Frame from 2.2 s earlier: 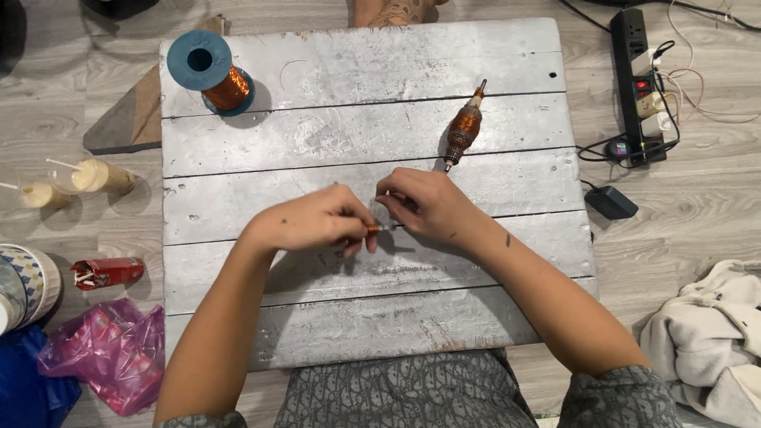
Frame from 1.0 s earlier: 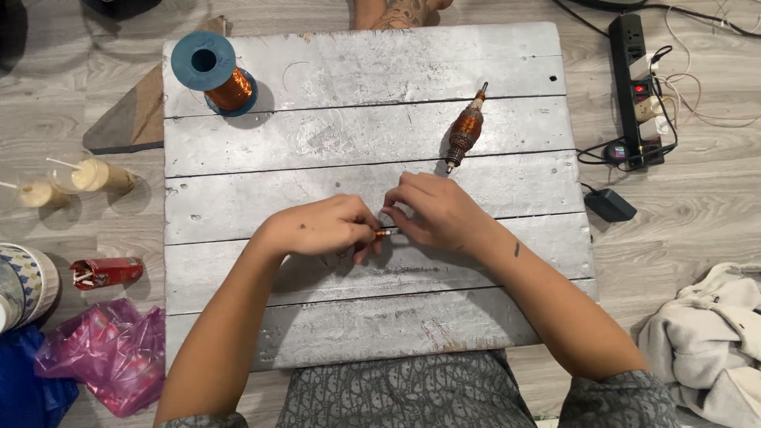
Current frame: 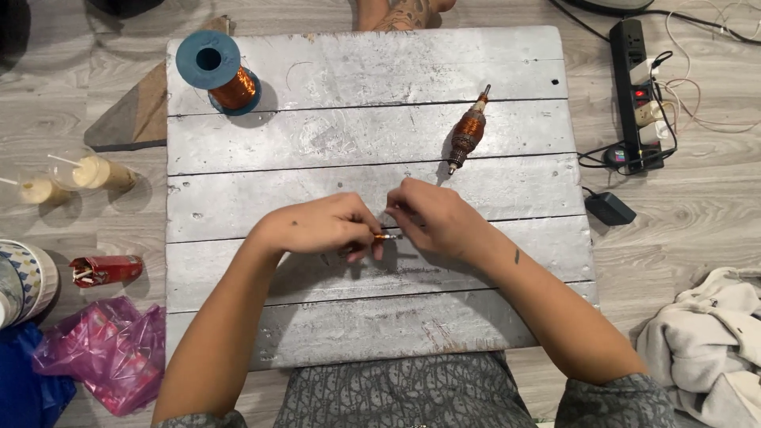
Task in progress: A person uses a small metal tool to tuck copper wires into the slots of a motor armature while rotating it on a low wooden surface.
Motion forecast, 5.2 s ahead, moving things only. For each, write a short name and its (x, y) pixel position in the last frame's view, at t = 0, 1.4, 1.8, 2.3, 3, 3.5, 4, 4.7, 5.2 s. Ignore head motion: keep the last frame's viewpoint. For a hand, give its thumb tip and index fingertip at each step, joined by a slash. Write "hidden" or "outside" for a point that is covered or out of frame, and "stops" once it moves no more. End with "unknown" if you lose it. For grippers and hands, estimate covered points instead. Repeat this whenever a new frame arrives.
thin metal tool wrapped in copper wire: (356, 244) (357, 229) (348, 210) (346, 205) (349, 201) (355, 227) (360, 228) (358, 229) (351, 187)
left hand: (366, 234)/(365, 261) (369, 218)/(370, 244) (362, 201)/(372, 227) (359, 196)/(357, 224) (366, 190)/(363, 219) (371, 219)/(366, 246) (372, 216)/(388, 236) (378, 219)/(381, 238) (374, 178)/(376, 201)
right hand: (393, 210)/(389, 208) (393, 209)/(387, 205) (392, 208)/(386, 204) (389, 211)/(389, 206) (392, 204)/(390, 200) (398, 202)/(399, 199) (403, 196)/(399, 194) (397, 200)/(398, 196) (400, 201)/(403, 198)

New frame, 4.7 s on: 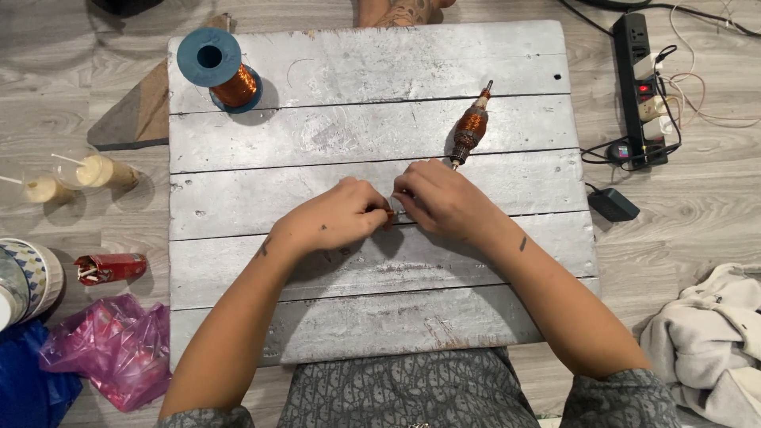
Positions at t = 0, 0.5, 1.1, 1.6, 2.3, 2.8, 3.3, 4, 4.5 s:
thin metal tool wrapped in copper wire: (358, 224) (350, 181) (347, 171) (353, 192) (354, 202) (354, 190) (359, 208) (364, 179) (366, 178)
left hand: (377, 214)/(380, 232) (373, 171)/(375, 195) (368, 155)/(374, 178) (374, 186)/(383, 205) (376, 198)/(387, 212) (368, 184)/(376, 197) (379, 198)/(377, 220) (386, 161)/(388, 183) (390, 165)/(392, 167)
right hand: (397, 194)/(397, 190) (400, 195)/(403, 192) (395, 192)/(405, 193) (397, 193)/(406, 195) (401, 194)/(399, 193) (399, 191)/(400, 191) (402, 189)/(402, 186) (424, 171)/(420, 161) (427, 169)/(423, 160)

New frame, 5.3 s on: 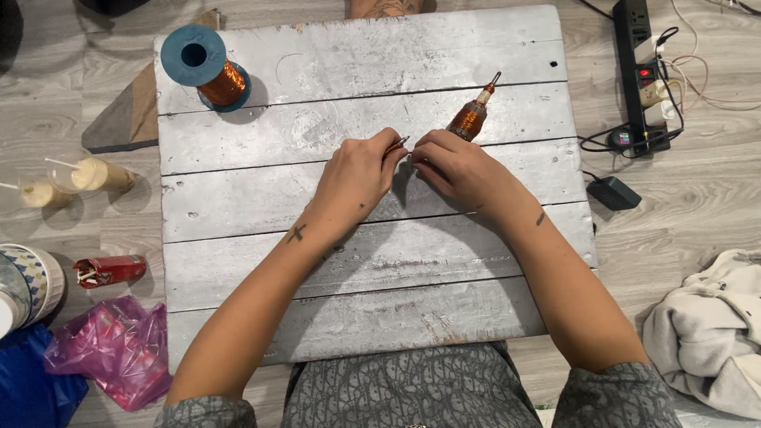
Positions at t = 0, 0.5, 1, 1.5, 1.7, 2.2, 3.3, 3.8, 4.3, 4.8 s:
copper-wound motor armature: (467, 121) (467, 121) (467, 121) (467, 121) (467, 121) (461, 126) (441, 124) (490, 84) (478, 82) (467, 92)
thin metal tool wrapped in copper wire: (372, 166) (376, 162) (348, 164) (343, 166) (342, 161) (335, 163) (259, 134) (252, 160) (243, 170) (232, 167)
left hand: (398, 151)/(397, 154) (403, 161)/(411, 164) (380, 169)/(384, 171) (369, 153)/(377, 164) (371, 146)/(379, 159) (363, 144)/(367, 156) (286, 112)/(296, 124) (281, 127)/(288, 140) (281, 142)/(284, 152) (275, 140)/(277, 149)
right hand: (418, 167)/(415, 161) (416, 169)/(412, 161) (416, 166)/(419, 164) (410, 158)/(409, 156) (413, 155)/(405, 152) (469, 148)/(441, 107) (439, 144)/(432, 100) (483, 100)/(490, 55) (469, 99)/(482, 53) (449, 113)/(464, 49)

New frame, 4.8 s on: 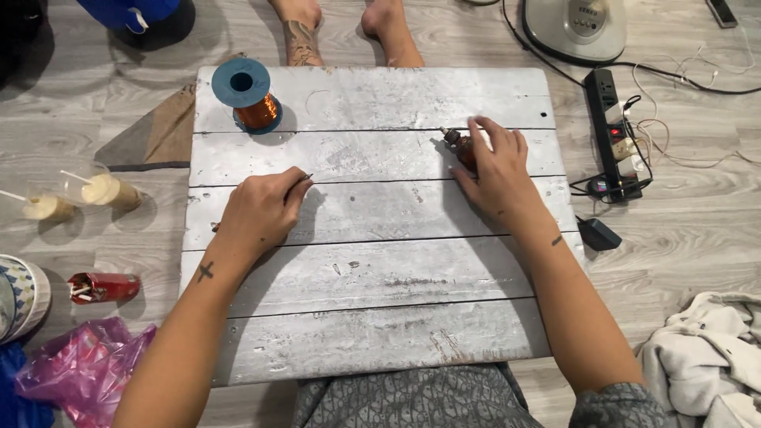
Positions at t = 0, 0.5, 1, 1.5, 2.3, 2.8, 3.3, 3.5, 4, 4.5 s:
copper-wound motor armature: (470, 152) (480, 165) (480, 165) (480, 165) (480, 165) (480, 165) (480, 165) (473, 178) (464, 192) (466, 191)
thin metal tool wrapped in copper wire: (264, 202) (338, 226) (348, 230) (345, 235) (344, 222) (350, 231) (355, 247) (347, 227) (353, 248) (356, 244)
left hand: (306, 181)/(304, 190) (377, 210)/(376, 213) (377, 224)/(376, 221) (374, 228)/(370, 228) (365, 213)/(365, 218) (373, 225)/(372, 227) (385, 244)/(384, 251) (371, 216)/(371, 221) (379, 244)/(371, 259) (376, 240)/(381, 254)
right hand: (451, 170)/(465, 121) (395, 219)/(394, 209) (388, 224)/(387, 224) (390, 233)/(392, 232) (394, 229)/(392, 226) (392, 233)/(394, 233) (397, 221)/(398, 218) (392, 233)/(390, 232) (395, 229)/(392, 226) (399, 229)/(395, 225)

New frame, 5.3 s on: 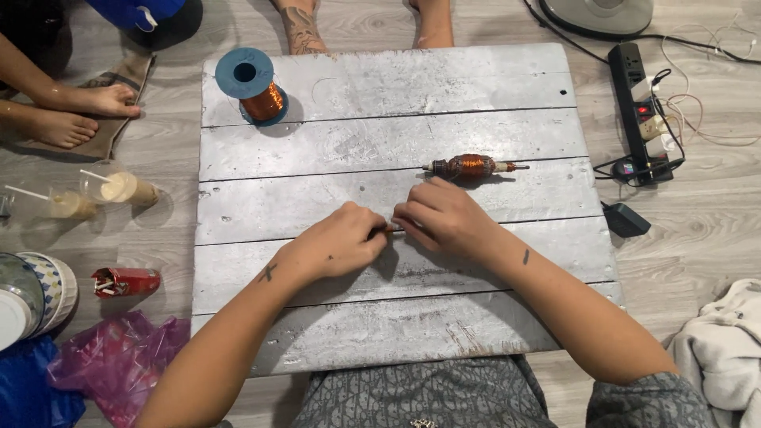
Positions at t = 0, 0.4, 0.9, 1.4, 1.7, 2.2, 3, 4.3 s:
thin metal tool wrapped in copper wire: (357, 238) (360, 238) (355, 228) (352, 221) (354, 226) (359, 247) (359, 246) (358, 236)
left hand: (378, 231)/(374, 251) (379, 233)/(376, 254) (380, 222)/(382, 248) (373, 210)/(366, 239) (375, 219)/(361, 247) (384, 244)/(369, 266) (387, 241)/(375, 266) (394, 227)/(386, 244)
right hand: (398, 217)/(397, 214) (398, 217)/(398, 213) (399, 218)/(395, 219) (392, 228)/(394, 227) (395, 230)/(398, 230) (401, 223)/(398, 221) (403, 223)/(403, 218) (409, 212)/(405, 207)

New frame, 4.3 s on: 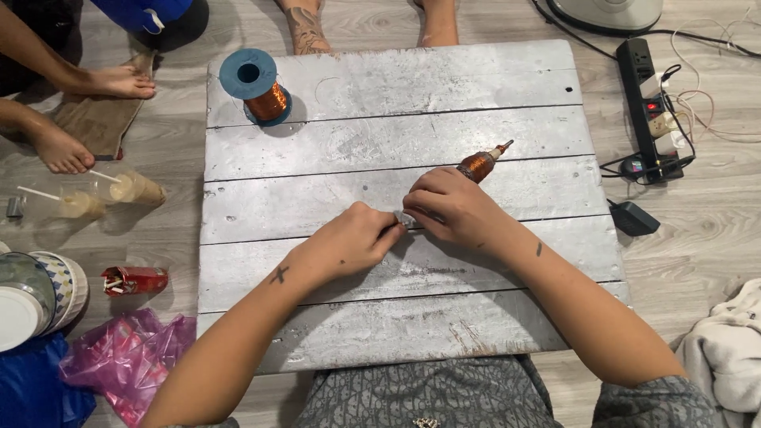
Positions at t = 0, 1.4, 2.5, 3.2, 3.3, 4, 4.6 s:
copper-wound motor armature: (476, 168) (467, 170) (465, 161) (484, 129) (483, 134) (509, 117) (544, 99)
thin metal tool wrapped in copper wire: (360, 235) (353, 220) (293, 168) (343, 233) (339, 229) (265, 167) (255, 164)
left hand: (396, 227)/(388, 243) (387, 193)/(376, 214) (315, 132)/(318, 165) (384, 221)/(370, 245) (379, 218)/(367, 243) (234, 106)/(261, 135) (229, 104)/(258, 138)
right hand: (411, 211)/(406, 206) (468, 188)/(453, 157) (464, 184)/(454, 144) (472, 150)/(479, 106) (473, 150)/(475, 110) (499, 137)/(500, 101) (538, 91)/(536, 89)

